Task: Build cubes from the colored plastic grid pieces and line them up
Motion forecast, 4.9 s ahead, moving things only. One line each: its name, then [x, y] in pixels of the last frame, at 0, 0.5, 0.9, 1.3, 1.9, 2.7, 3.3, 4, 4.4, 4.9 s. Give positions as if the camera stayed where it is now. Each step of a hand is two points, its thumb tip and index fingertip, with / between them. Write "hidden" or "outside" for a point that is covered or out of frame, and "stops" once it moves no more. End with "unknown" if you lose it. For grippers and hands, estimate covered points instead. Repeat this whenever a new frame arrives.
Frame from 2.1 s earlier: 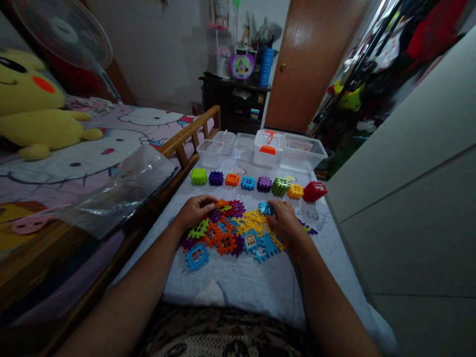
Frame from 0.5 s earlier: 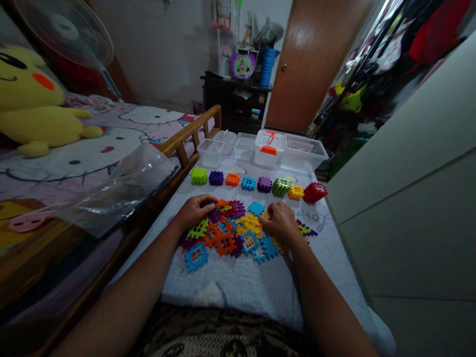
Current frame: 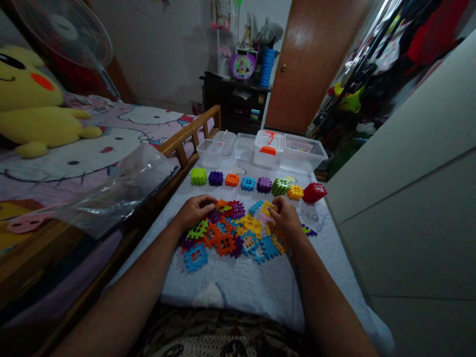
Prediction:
yellow square grid tile: [267, 208] [272, 210] [272, 212] [272, 212] [272, 212] [272, 212] [273, 211] stops
yellow square grid tile: hidden [270, 228] [270, 228] [270, 228] [272, 226] [274, 209] stops
right hand: [270, 209]/[272, 207] [272, 213]/[273, 211] [275, 219]/[280, 220] [276, 223]/[278, 225] [280, 222]/[279, 224] [279, 210]/[279, 211] [272, 214]/[276, 202] [271, 215]/[275, 200] [275, 215]/[280, 200] [273, 215]/[278, 208]

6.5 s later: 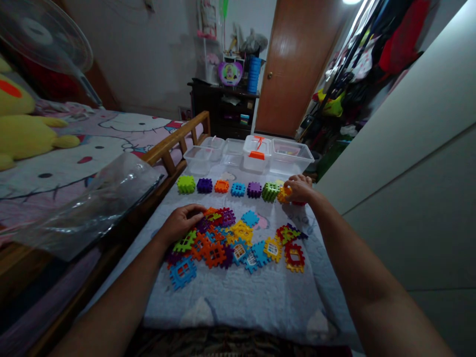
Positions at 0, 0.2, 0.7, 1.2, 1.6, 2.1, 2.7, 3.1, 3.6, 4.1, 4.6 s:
red square frame tile: [286, 234] [286, 234] [286, 234] [286, 234] [286, 234] [286, 234] [286, 234] [284, 234] [279, 216] [267, 221] [267, 224]
lime green triangle tile: [291, 234] [291, 234] [291, 234] [291, 234] [290, 230] [290, 225] [291, 222] [292, 223] [294, 225] stops
right hand: [286, 200]/[284, 188] [285, 202]/[283, 189] [300, 188]/[301, 179] [296, 223]/[293, 221] [284, 231]/[287, 223] [287, 222]/[292, 224] [296, 227]/[289, 221] [287, 234]/[282, 229] [286, 219]/[286, 220] [269, 230]/[266, 227] [285, 231]/[284, 230]

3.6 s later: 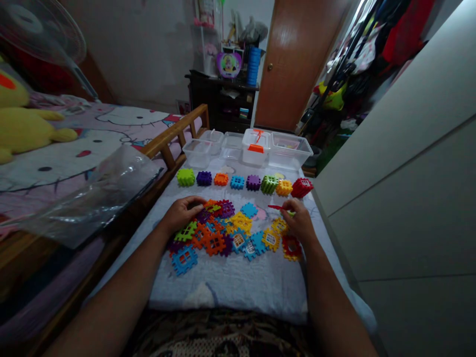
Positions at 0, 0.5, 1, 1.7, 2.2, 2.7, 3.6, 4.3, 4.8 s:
red square frame tile: [277, 207] [266, 213] stops
red square frame tile: [292, 245] [292, 245] [292, 245] [292, 245] [289, 239] [281, 221] [273, 214] [265, 213] [264, 212]
right hand: [283, 210]/[284, 211] [267, 221]/[264, 219] [282, 222]/[282, 222] [284, 222]/[282, 224] [285, 246]/[287, 237] [286, 220]/[280, 216] [271, 221]/[273, 212] [265, 222]/[267, 211] [264, 222]/[266, 212]

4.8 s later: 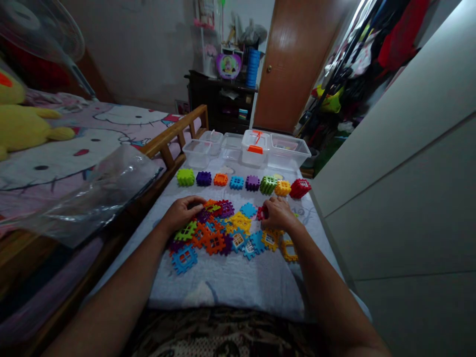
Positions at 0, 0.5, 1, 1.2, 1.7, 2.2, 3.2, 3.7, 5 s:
red square frame tile: [262, 214] [309, 182] [303, 183] [302, 183] [302, 184] [303, 185] hidden hidden hidden
red square frame tile: [263, 212] [309, 180] [304, 181] stops
yellow window tile: [277, 227] [277, 227] [277, 227] [277, 227] [277, 227] [277, 227] [269, 216] stops
yellow window tile: [269, 239] [269, 239] [269, 239] [269, 239] [269, 239] [269, 239] [269, 239] [268, 239] [271, 215]
right hand: [263, 223]/[265, 213] [307, 189]/[305, 177] [307, 189]/[301, 179] [306, 189]/[300, 181] [306, 189]/[301, 177] [286, 221]/[282, 218] [266, 214]/[265, 213] [268, 253]/[268, 236] [272, 215]/[271, 210]

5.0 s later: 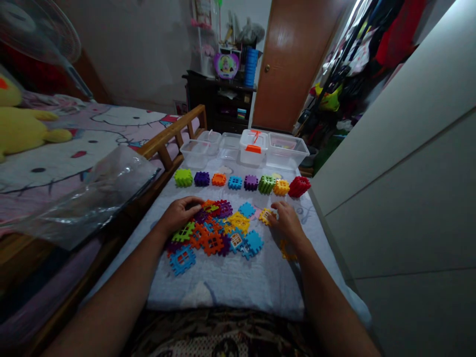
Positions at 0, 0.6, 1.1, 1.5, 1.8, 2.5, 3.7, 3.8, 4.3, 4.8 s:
yellow window tile: [266, 217] [267, 217] [267, 217] [266, 216] [266, 216] [268, 212] [281, 185] [280, 185] [282, 184] hidden
yellow window tile: [269, 214] [268, 215] [267, 214] [267, 214] [267, 214] [269, 210] [281, 182] stops
right hand: [271, 214]/[270, 209] [264, 220]/[271, 214] [263, 219]/[271, 214] [264, 220]/[272, 215] [264, 221]/[272, 213] [267, 218]/[273, 208] [284, 190]/[281, 179] [284, 190]/[281, 180] [282, 190]/[281, 180] [256, 217]/[243, 203]

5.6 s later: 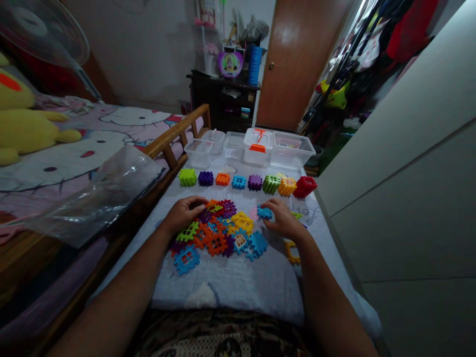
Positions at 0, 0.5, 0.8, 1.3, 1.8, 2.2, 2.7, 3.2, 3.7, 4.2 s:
blue solid square tile: [265, 213] [264, 211] [264, 211] [264, 211] [265, 212] [265, 212] [265, 212] [264, 211] [256, 198] [237, 178]
blue solid square tile: [258, 241] [257, 241] [257, 240] [259, 237] [266, 209] [266, 210] [266, 210] [264, 209] [256, 197] [238, 177]
right hand: [266, 222]/[259, 211] [261, 239]/[256, 235] [260, 252]/[254, 233] [261, 251]/[255, 231] [261, 216]/[268, 206] [266, 217]/[266, 205] [266, 218]/[265, 205] [265, 219]/[264, 206] [254, 207]/[257, 193] [238, 185]/[242, 174]

